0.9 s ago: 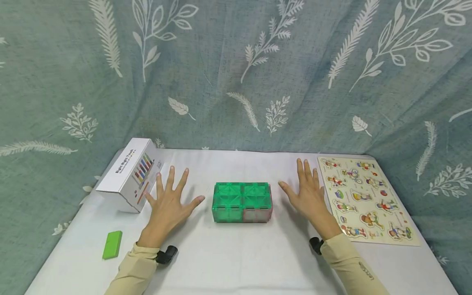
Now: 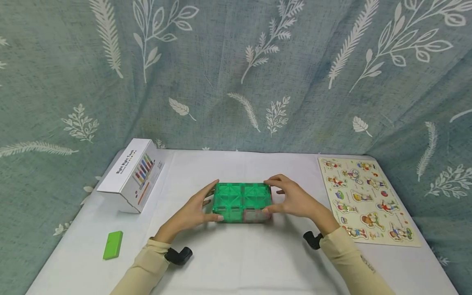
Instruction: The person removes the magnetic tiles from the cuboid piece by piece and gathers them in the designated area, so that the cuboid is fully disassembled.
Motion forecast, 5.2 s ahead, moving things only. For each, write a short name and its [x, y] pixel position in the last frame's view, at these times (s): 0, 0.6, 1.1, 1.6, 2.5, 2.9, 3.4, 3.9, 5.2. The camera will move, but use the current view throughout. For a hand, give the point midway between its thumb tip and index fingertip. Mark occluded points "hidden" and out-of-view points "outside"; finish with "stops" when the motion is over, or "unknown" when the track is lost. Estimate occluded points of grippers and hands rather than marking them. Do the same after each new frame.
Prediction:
magnetic tile cuboid: [235, 202] [236, 203] [235, 203] [235, 203] [234, 204] [234, 203] [234, 204] [230, 204] [220, 205]
green square magnetic tile: [257, 195] [257, 195] [256, 196] [257, 197] [257, 179] [257, 178] [257, 175] [254, 173] [268, 173]
left hand: [213, 198] [213, 198] [213, 198] [213, 199] [213, 198] [213, 199] [213, 198] [210, 199] [199, 200]
right hand: [254, 195] [253, 196] [253, 197] [253, 196] [255, 183] [255, 184] [254, 179] [252, 176] [267, 170]

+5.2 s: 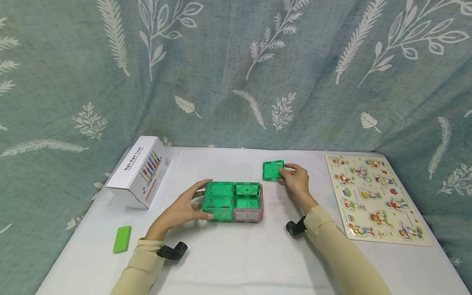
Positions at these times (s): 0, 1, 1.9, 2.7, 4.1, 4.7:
pink square magnetic tile: [262, 202] [262, 202] [258, 203] [259, 203] [271, 207] [272, 207]
right hand: [273, 167] [274, 170] [249, 182] [248, 189] [263, 198] [265, 197]

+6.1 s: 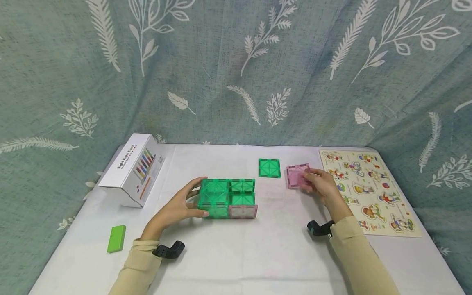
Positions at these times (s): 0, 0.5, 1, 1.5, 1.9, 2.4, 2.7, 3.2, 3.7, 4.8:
green square magnetic tile: [269, 168] [269, 168] [269, 168] [269, 168] [269, 168] [259, 169] stops
pink square magnetic tile: [298, 176] [299, 167] [297, 167] [296, 169] [303, 168] [303, 168] [295, 169] [290, 169] [285, 168] [286, 169]
right hand: [296, 172] [299, 165] [298, 168] [294, 166] [268, 164] [264, 160] [288, 163] [280, 168] [277, 167] [238, 181]

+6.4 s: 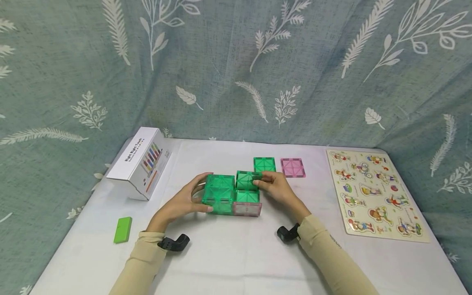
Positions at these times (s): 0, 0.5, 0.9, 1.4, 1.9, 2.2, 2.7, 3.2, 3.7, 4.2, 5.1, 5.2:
green square magnetic tile: [249, 181] [248, 179] [249, 180] [248, 178] [253, 173] [262, 170] [293, 164] [321, 167] [320, 169] [319, 168] stops
right hand: [246, 180] [247, 182] [246, 179] [247, 175] [253, 168] [262, 166] [290, 166] [320, 165] [320, 167] [319, 168] [288, 172] [281, 174]

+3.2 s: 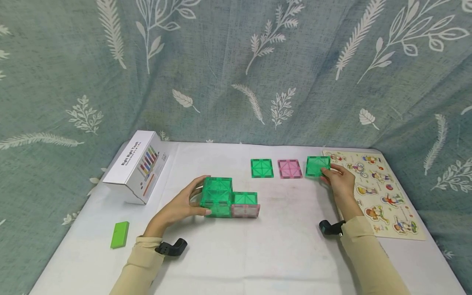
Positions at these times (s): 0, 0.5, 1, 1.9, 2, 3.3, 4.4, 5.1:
pink square magnetic tile: [246, 211] [246, 211] [246, 211] [246, 211] [246, 211] [243, 210] [239, 219] [239, 221]
right hand: [316, 166] [316, 168] [316, 169] [285, 173] [278, 176] [238, 209] [234, 221] [233, 223]

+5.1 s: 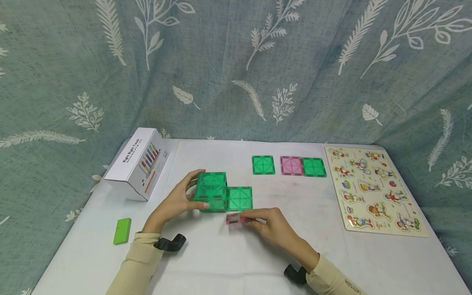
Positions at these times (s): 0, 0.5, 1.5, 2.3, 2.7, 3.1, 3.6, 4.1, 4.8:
magnetic tile cuboid: [216, 193] [210, 193] [202, 194] [204, 194] [203, 194] [204, 194] [203, 194] [204, 197] [204, 199]
pink square magnetic tile: [240, 218] [238, 228] [263, 193] stops
left hand: [199, 187] [192, 187] [185, 188] [186, 188] [185, 188] [185, 188] [186, 189] [186, 192] [186, 193]
right hand: [234, 220] [236, 225] [258, 192] [260, 191] [257, 194] [257, 195] [257, 196] [256, 197] [235, 200]

